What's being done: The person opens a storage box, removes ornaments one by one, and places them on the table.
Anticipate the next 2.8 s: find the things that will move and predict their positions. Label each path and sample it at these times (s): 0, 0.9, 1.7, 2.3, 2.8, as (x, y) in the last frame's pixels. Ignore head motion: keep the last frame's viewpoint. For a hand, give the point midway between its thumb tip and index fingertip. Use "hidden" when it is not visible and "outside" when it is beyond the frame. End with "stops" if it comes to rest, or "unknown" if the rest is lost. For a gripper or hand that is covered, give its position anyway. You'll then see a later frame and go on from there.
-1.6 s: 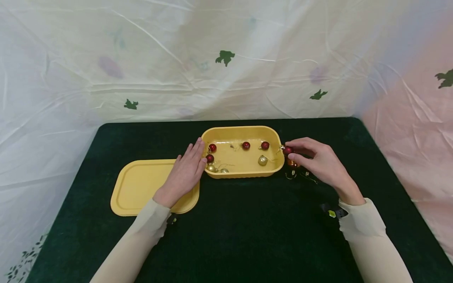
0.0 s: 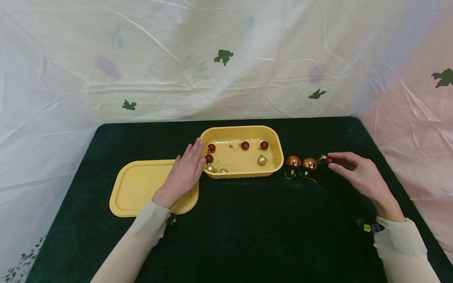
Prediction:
right hand: (330, 160) (324, 167) (328, 162) (298, 154) (259, 156)

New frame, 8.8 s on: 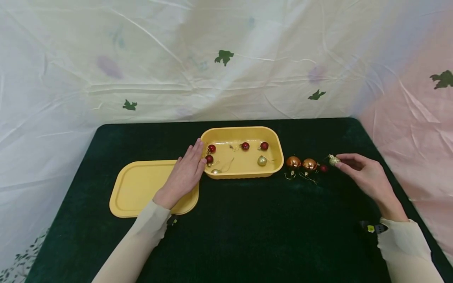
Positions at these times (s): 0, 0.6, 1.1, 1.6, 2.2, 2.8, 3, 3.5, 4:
right hand: (337, 160) (337, 164) (334, 167) (341, 162) (320, 156) (284, 159) (274, 158) (250, 153) (231, 152)

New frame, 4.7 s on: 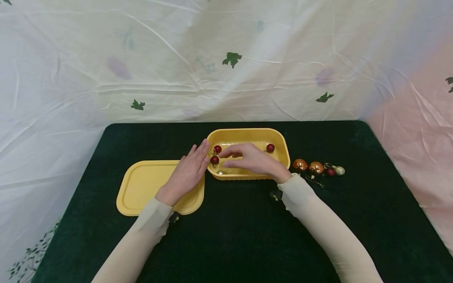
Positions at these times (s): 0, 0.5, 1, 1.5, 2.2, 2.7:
smooth gold ornament: (221, 173) (221, 173) hidden hidden (223, 169) (229, 162)

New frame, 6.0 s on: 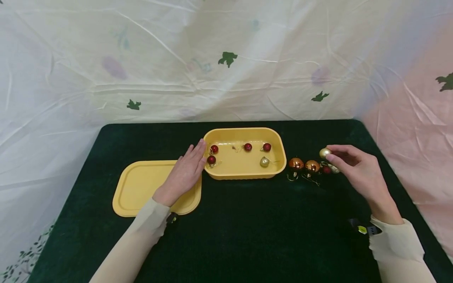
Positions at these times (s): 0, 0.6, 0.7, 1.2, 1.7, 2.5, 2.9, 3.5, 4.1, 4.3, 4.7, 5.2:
smooth gold ornament: (325, 153) (342, 158) (343, 159) (348, 161) (349, 163) (347, 165) stops
right hand: (327, 152) (344, 157) (346, 157) (349, 160) (350, 161) (349, 163) (347, 165) (346, 166) (348, 164) (350, 162) (341, 158) (296, 156)

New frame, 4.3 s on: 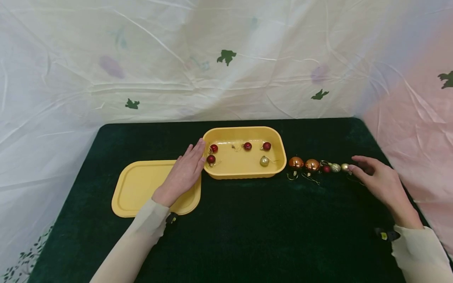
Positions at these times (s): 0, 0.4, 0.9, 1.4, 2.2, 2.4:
right hand: (351, 161) (341, 157) (296, 155) (253, 155) (220, 156) (217, 157)

